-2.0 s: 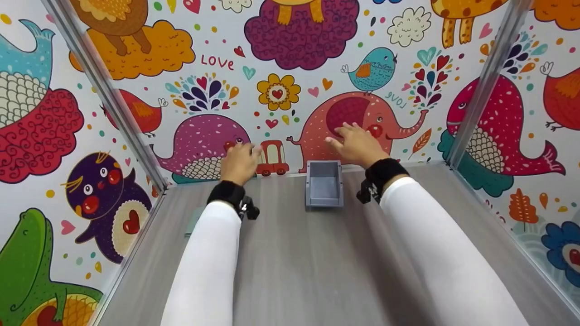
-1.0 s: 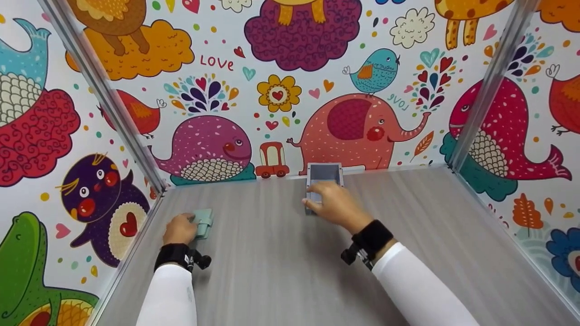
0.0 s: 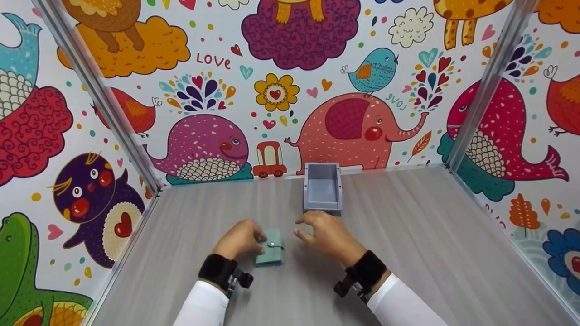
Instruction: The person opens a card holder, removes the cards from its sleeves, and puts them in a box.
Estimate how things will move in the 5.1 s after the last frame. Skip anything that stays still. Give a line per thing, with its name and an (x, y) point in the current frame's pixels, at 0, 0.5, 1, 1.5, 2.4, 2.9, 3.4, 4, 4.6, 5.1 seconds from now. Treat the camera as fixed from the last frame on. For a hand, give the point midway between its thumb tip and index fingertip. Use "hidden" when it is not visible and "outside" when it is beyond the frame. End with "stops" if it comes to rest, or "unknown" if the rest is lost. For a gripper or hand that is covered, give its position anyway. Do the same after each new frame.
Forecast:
mint green card holder: (269, 247) (310, 249) (311, 251) (310, 251) (311, 249) (311, 250) (312, 249) (313, 248) stops
left hand: (264, 251) (301, 255) (307, 254) (307, 258) (307, 258) (307, 257) (307, 257) (306, 255) (307, 251) (311, 239)
right hand: (294, 232) (305, 238) (308, 250) (312, 253) (318, 250) (318, 249) (321, 248) (324, 244) (323, 235) (321, 233)

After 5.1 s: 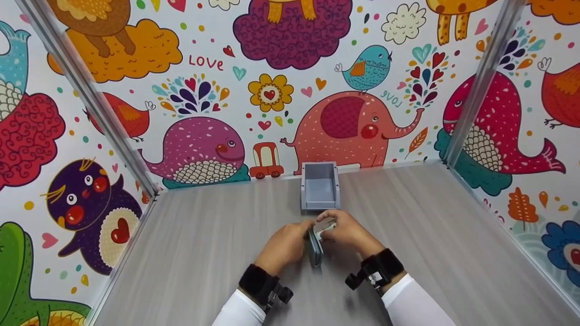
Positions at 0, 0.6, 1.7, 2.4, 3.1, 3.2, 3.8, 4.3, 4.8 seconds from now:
left hand: (309, 239) (311, 240) (297, 244) (292, 252) (292, 251) (292, 252) (293, 257) (298, 258) (301, 259)
right hand: (320, 233) (317, 230) (327, 237) (331, 247) (328, 239) (322, 238) (318, 245) stops

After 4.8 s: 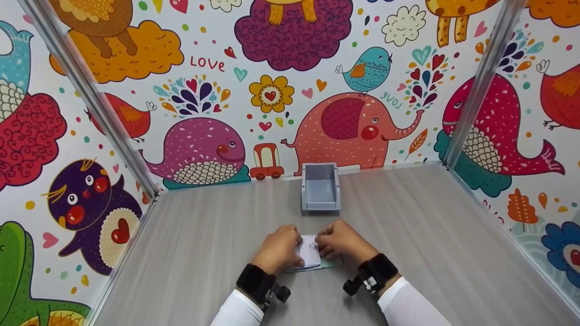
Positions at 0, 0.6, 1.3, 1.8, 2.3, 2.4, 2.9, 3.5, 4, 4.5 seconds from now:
white card with black stripe: (309, 251) (309, 250) (310, 250) (310, 249) (314, 248) (318, 247) (322, 218) (315, 200) (313, 202) (311, 202)
right hand: (315, 244) (313, 251) (316, 252) (313, 252) (320, 249) (325, 246) (324, 222) (321, 204) (319, 205) (318, 209)

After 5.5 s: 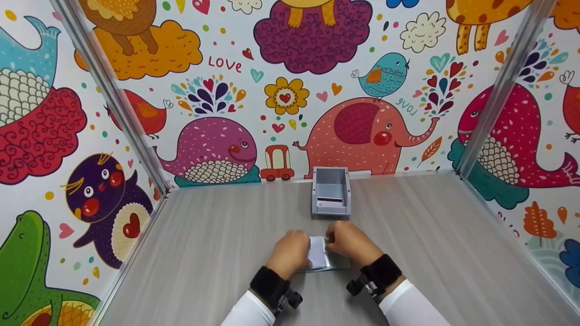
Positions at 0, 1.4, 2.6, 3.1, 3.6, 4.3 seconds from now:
right hand: (328, 249) (332, 251) (330, 248) (341, 248) (331, 245) (324, 247)

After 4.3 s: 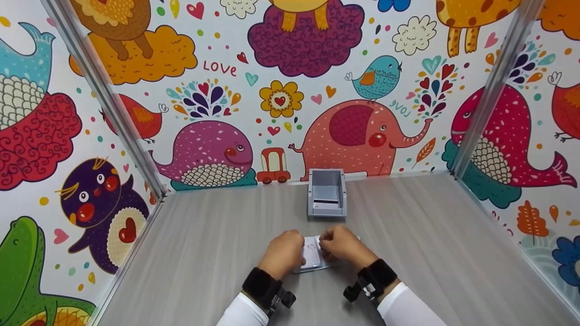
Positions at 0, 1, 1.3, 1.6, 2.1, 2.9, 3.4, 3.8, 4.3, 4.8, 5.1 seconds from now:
white card with black stripe: (310, 252) (313, 251) (314, 249) (314, 248) (316, 247) (327, 243) (332, 226) (332, 220) (323, 202) (320, 203) (317, 205)
right hand: (320, 248) (318, 248) (317, 249) (317, 249) (320, 247) (328, 242) (335, 227) (333, 219) (329, 209) (329, 212) (325, 216)

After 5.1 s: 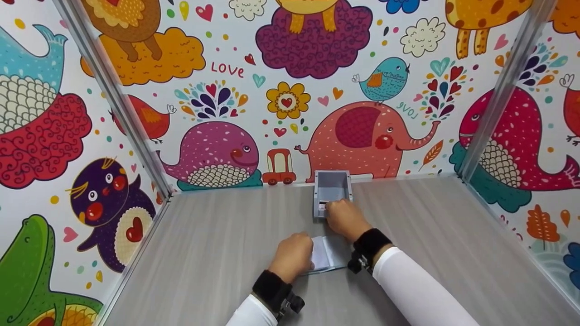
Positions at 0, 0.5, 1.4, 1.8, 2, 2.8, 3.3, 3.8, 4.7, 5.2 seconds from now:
right hand: (331, 218) (330, 235) (332, 257) (333, 257) (333, 257) (323, 251) (323, 257) (325, 257) (337, 248) (341, 250)

